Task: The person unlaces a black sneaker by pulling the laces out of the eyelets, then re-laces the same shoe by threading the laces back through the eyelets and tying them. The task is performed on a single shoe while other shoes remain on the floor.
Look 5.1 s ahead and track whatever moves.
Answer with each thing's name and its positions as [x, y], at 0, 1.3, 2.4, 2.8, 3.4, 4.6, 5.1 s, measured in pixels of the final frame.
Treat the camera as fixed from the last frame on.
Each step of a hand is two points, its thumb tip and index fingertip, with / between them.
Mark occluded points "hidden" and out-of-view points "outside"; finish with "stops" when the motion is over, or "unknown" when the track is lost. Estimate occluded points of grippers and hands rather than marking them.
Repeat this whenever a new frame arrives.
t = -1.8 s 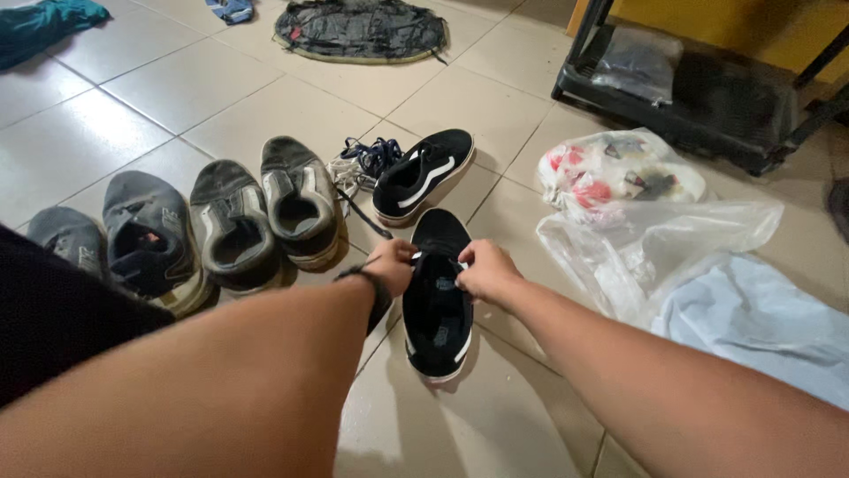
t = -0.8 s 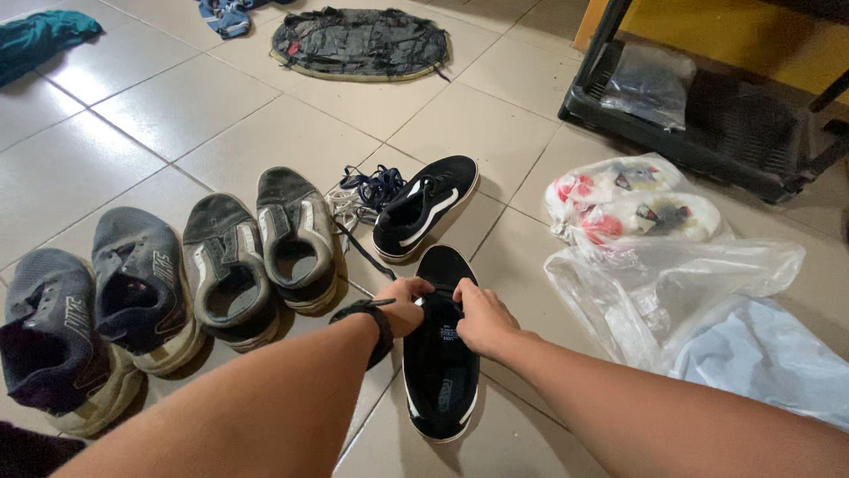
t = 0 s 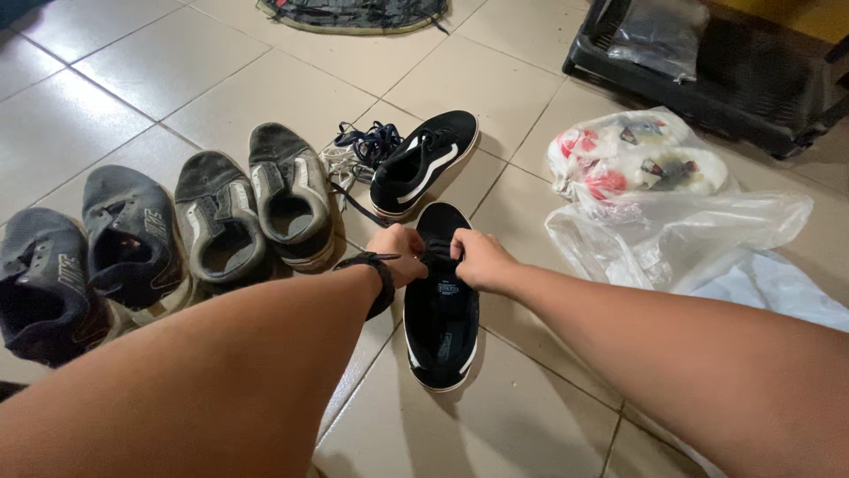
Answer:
left hand: [423, 272]/[421, 249] [417, 272]/[417, 214] [403, 286]/[439, 250] [413, 277]/[410, 230] [416, 273]/[406, 234] [434, 276]/[438, 251] [425, 260]/[428, 253]
right hand: [466, 267]/[459, 256] [425, 236]/[428, 234] [459, 254]/[454, 247] [452, 271]/[436, 278] [440, 254]/[448, 252] [457, 262]/[457, 258] [467, 270]/[456, 260]

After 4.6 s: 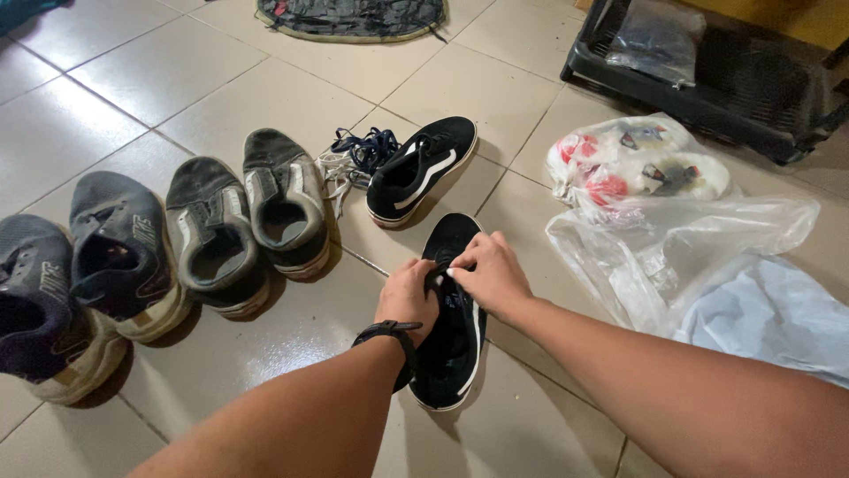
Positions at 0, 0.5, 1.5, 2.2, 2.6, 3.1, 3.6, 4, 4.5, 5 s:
black shoelace: [443, 270] [440, 269] [441, 278] [443, 270] [466, 265] [442, 271] [476, 267] [446, 271] [444, 275] [460, 267]
left hand: [428, 288]/[432, 263] [419, 272]/[422, 265] [427, 296]/[429, 278] [423, 298]/[421, 279] stops
right hand: [452, 274]/[452, 270] [462, 283]/[450, 272] [453, 281]/[449, 277] [455, 271]/[443, 256] [496, 247]/[492, 238] [442, 278]/[445, 273] [515, 263]/[519, 259] [458, 270]/[456, 268] [450, 281]/[450, 277] [484, 267]/[477, 265]

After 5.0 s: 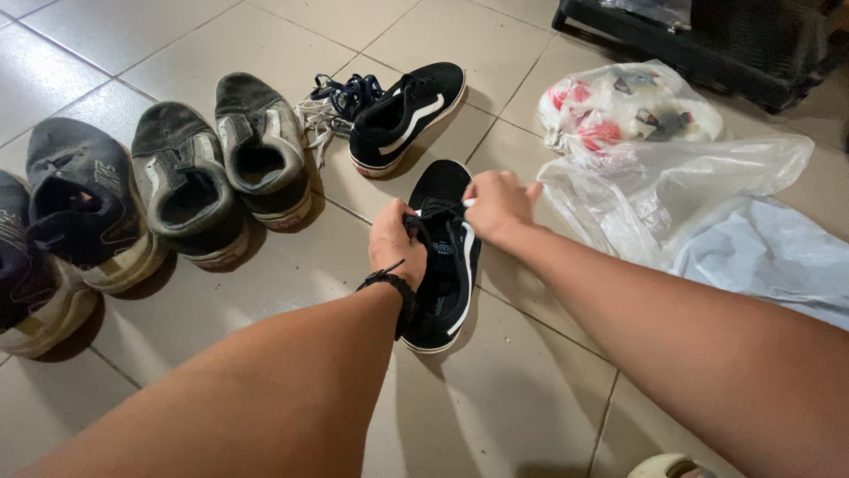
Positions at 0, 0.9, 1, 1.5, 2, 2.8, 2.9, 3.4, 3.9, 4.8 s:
black shoelace: [451, 210] [437, 219] [437, 218] [457, 206] [457, 206] [450, 204] [457, 204] [456, 206] [442, 201] [424, 202]
left hand: [409, 236]/[409, 217] [396, 212]/[408, 220] [395, 201]/[406, 200] [441, 177]/[444, 168] [451, 202]/[453, 196] [431, 192]/[431, 184] [442, 208]/[447, 191] [429, 199]/[438, 194] [407, 183]/[416, 159] [341, 158]/[335, 159]
right hand: [476, 209]/[468, 208] [440, 234]/[472, 210] [436, 248]/[469, 215] [464, 235]/[480, 228] [465, 239]/[476, 235] [469, 238]/[476, 227] stops

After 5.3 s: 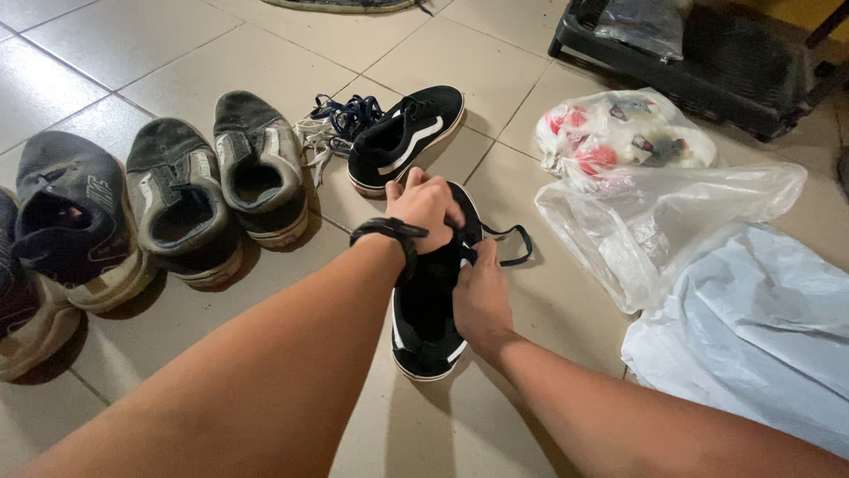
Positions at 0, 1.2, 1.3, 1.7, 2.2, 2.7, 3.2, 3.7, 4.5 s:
black shoelace: [459, 230] [435, 232] [435, 232] [426, 231] [434, 225] [423, 236] stops
left hand: [440, 236]/[460, 230] [414, 244]/[395, 214] [415, 242]/[391, 216] [412, 246]/[410, 234] [410, 237]/[403, 231] [408, 230]/[406, 232] stops
right hand: [470, 264]/[473, 249] [462, 260]/[473, 255] [456, 259]/[474, 245] [435, 227]/[438, 225] [444, 214]/[450, 216] [427, 239]/[433, 239] [430, 236]/[444, 239] [432, 230]/[439, 243] [420, 244]/[428, 241]

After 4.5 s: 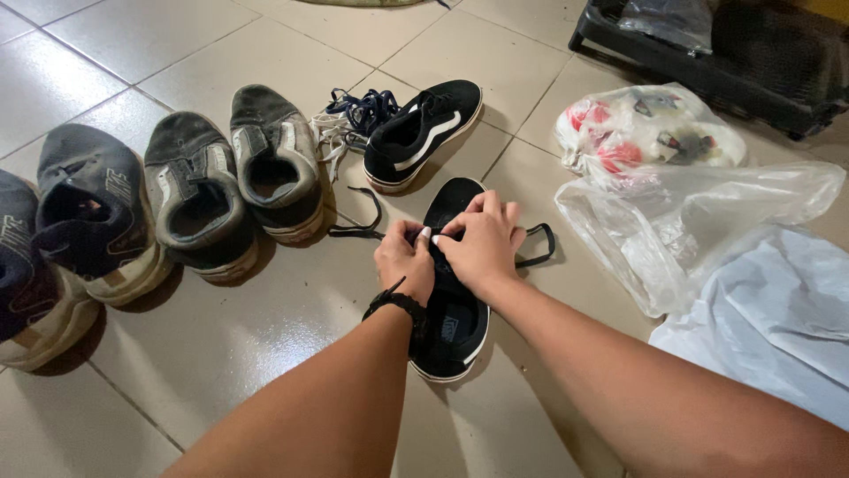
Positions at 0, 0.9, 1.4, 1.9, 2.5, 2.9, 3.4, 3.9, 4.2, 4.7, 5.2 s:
black shoelace: [436, 238] [439, 243] [439, 231] [452, 233] [458, 234] [447, 242] [484, 243] [489, 247] [488, 247] [500, 233] [485, 239]
left hand: [424, 231]/[418, 233] [425, 231]/[419, 231] [423, 229]/[420, 231] [424, 231]/[419, 232] [426, 230]/[421, 228] [426, 229]/[421, 231] [428, 227]/[423, 226] [428, 232]/[425, 228] [427, 229]/[424, 228] [428, 228]/[423, 226] [450, 245]/[465, 232]
right hand: [437, 246]/[445, 243] [444, 252]/[451, 242] [438, 241]/[450, 243] [446, 228]/[462, 226] [453, 227]/[468, 231] [449, 252]/[458, 244] [490, 242]/[501, 240] [439, 239]/[446, 237] [447, 249]/[449, 250] [510, 190]/[509, 187] [479, 259]/[498, 254]

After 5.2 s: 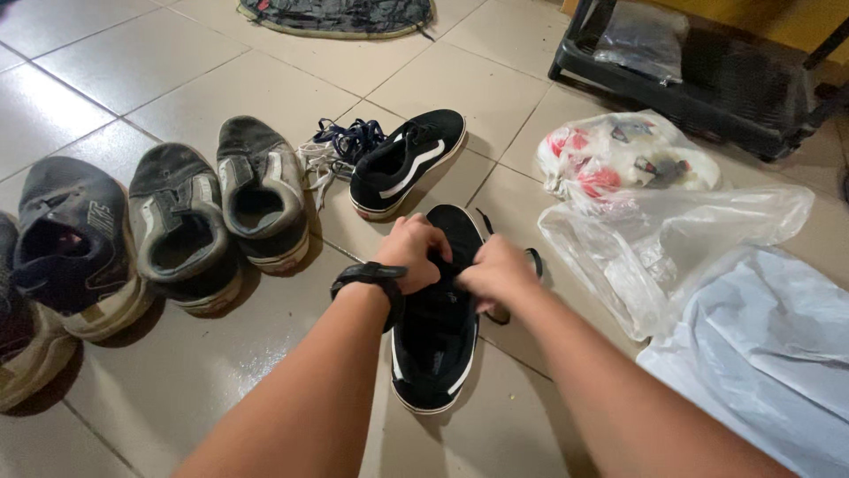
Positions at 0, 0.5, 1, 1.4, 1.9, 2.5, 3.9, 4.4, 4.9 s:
black sneaker with white stripe: [436, 309] [450, 307] stops
black shoelace: [464, 266] [433, 249] [431, 250] [433, 245] [434, 244] [434, 246] [428, 256] stops
left hand: [429, 272]/[444, 259] [388, 223]/[387, 214] [451, 252]/[456, 246] [453, 268]/[461, 257] [456, 257]/[458, 246] [454, 271]/[456, 254] [445, 261]/[448, 241] [454, 275]/[462, 260] [423, 254]/[425, 234]
right hand: [459, 286]/[478, 280] [480, 274]/[498, 266] [478, 277]/[492, 273] [477, 276]/[492, 270] stops

